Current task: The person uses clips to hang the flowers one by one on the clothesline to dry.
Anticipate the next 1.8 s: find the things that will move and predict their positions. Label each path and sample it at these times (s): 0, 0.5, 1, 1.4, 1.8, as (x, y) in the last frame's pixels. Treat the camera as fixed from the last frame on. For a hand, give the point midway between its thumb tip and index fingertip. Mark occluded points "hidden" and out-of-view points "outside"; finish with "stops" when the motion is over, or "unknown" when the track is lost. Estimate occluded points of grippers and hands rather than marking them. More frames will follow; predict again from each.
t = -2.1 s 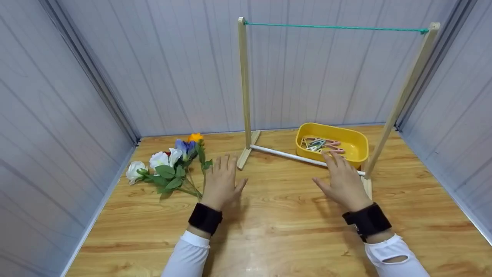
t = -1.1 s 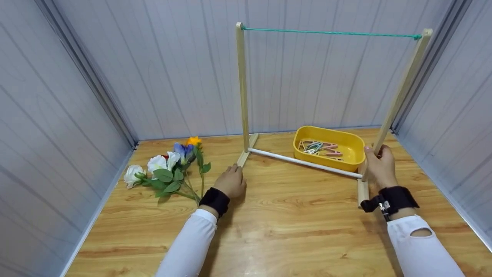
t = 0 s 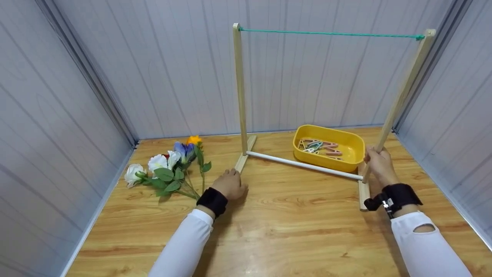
wooden clothesline rack with green string: (304, 165) (300, 174) (297, 180) (296, 181) (291, 185)
yellow plastic tray of clips: (329, 148) (324, 149) (322, 149) stops
left hand: (240, 178) (235, 194) (231, 194) (229, 138) (225, 142)
right hand: (363, 147) (362, 153) (360, 158) (360, 161) (355, 163)

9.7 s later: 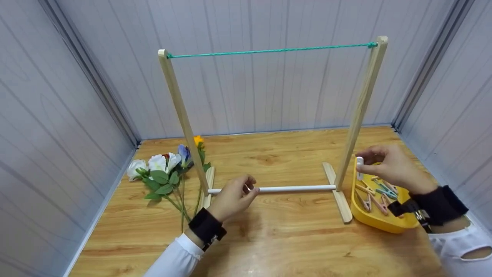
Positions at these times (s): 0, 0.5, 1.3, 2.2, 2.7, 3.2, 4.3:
white clothespin: (360, 168) (330, 170) (301, 180) (297, 185) (294, 188) (292, 191) (295, 193)
left hand: (256, 186) (264, 184) (288, 186) (284, 188) (283, 190) (284, 191) (250, 184)
right hand: (354, 162) (327, 167) (300, 173) (292, 179) (290, 187) (292, 190) (299, 197)

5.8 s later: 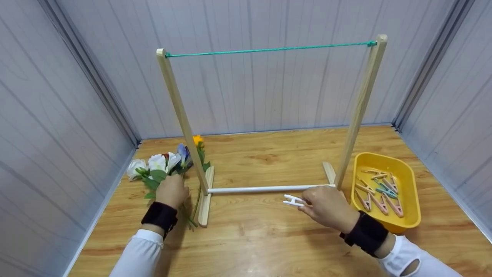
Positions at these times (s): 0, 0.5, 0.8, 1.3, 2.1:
left hand: (181, 187) (182, 188) (182, 187) (188, 178) unknown

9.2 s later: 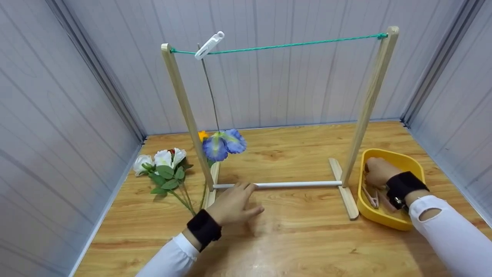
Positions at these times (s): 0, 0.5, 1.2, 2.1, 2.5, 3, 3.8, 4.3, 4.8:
pale yellow clothespin: hidden (380, 161) (354, 164) (303, 175) (294, 178) (293, 181) (290, 189) stops
left hand: (258, 196) (258, 192) (263, 183) (282, 182) (286, 183) (286, 186) (283, 190) (283, 193) (280, 189)
right hand: (368, 177) (374, 163) (348, 161) (306, 173) (297, 177) (292, 180) (291, 189) (291, 193) (293, 194)

